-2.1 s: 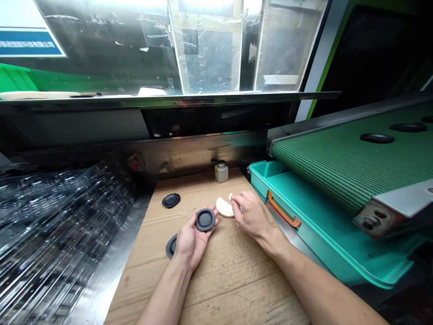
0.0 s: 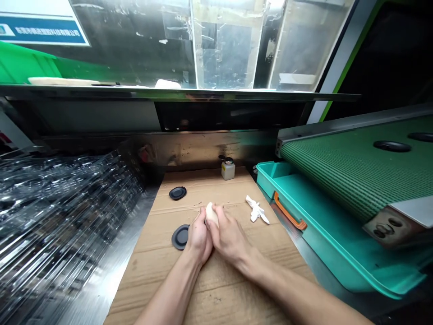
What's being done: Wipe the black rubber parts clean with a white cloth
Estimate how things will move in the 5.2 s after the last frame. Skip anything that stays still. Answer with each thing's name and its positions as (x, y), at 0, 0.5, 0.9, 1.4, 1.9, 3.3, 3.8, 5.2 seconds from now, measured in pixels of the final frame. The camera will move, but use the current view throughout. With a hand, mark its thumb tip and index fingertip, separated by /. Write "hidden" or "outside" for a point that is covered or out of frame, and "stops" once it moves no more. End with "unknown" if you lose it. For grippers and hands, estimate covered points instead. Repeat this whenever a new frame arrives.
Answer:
black round rubber cap: (208, 223) (209, 214) (217, 218) (210, 218) (212, 222) (217, 217) (216, 215) (219, 207)
round white wiping pad: (212, 214) (217, 216) (217, 208) (217, 219) (213, 212) hidden (224, 202) (231, 205)
left hand: (207, 208)/(215, 203) (204, 206)/(214, 203) (212, 207)/(220, 205) (206, 207)/(216, 204) (209, 207)/(218, 203) (212, 207)/(220, 205) (209, 207)/(218, 203) (225, 215)/(216, 200)
right hand: (213, 221)/(212, 209) (218, 221)/(216, 208) (220, 211)/(217, 200) (220, 213)/(220, 203) (214, 217)/(213, 204) unknown

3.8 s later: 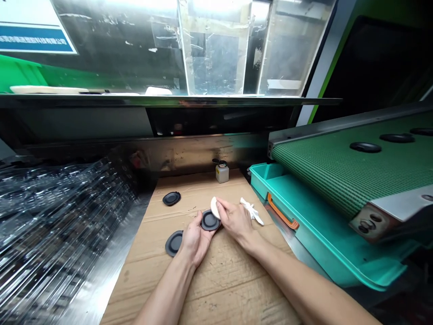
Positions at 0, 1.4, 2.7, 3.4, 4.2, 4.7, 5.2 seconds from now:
black round rubber cap: (210, 220) (213, 212) (221, 222) (206, 220) (208, 220) (217, 220) (221, 224)
round white wiping pad: (216, 208) (225, 211) (224, 205) (219, 218) (227, 214) (232, 214) (225, 213)
left hand: (204, 212)/(213, 208) (219, 220)/(210, 205) (230, 232)/(206, 199) (199, 210)/(211, 208) (203, 209)/(213, 212) (229, 229)/(209, 201) (227, 227)/(226, 221)
right hand: (216, 215)/(212, 207) (229, 207)/(226, 202) (229, 206)/(225, 201) (221, 212)/(216, 207) (229, 208)/(226, 206) (227, 211)/(223, 209) (227, 213)/(224, 211)

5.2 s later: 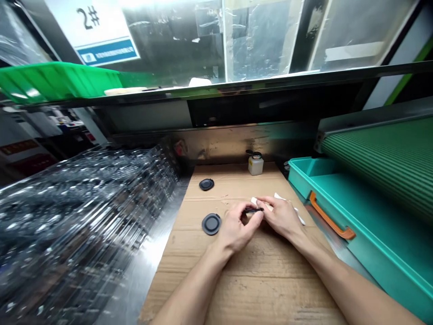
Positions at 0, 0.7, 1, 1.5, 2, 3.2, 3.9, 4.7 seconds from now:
black round rubber cap: (252, 211) (242, 250) (205, 235) (211, 223) (210, 224) (245, 219) (251, 223) (248, 220)
round white wiping pad: (256, 202) (257, 213) (256, 212) (255, 211) (255, 211) (248, 203) (265, 194) (263, 198)
left hand: (259, 214)/(257, 209) (254, 261)/(241, 237) (214, 241)/(201, 220) (220, 228)/(208, 210) (218, 232)/(204, 203) (258, 227)/(239, 197) (261, 235)/(237, 199) (256, 232)/(237, 198)
right hand: (259, 202)/(255, 200) (257, 206)/(255, 204) (257, 206)/(254, 204) (257, 206)/(255, 204) (257, 206)/(255, 204) (250, 211)/(249, 204) (265, 194)/(265, 189) (265, 196)/(264, 192)

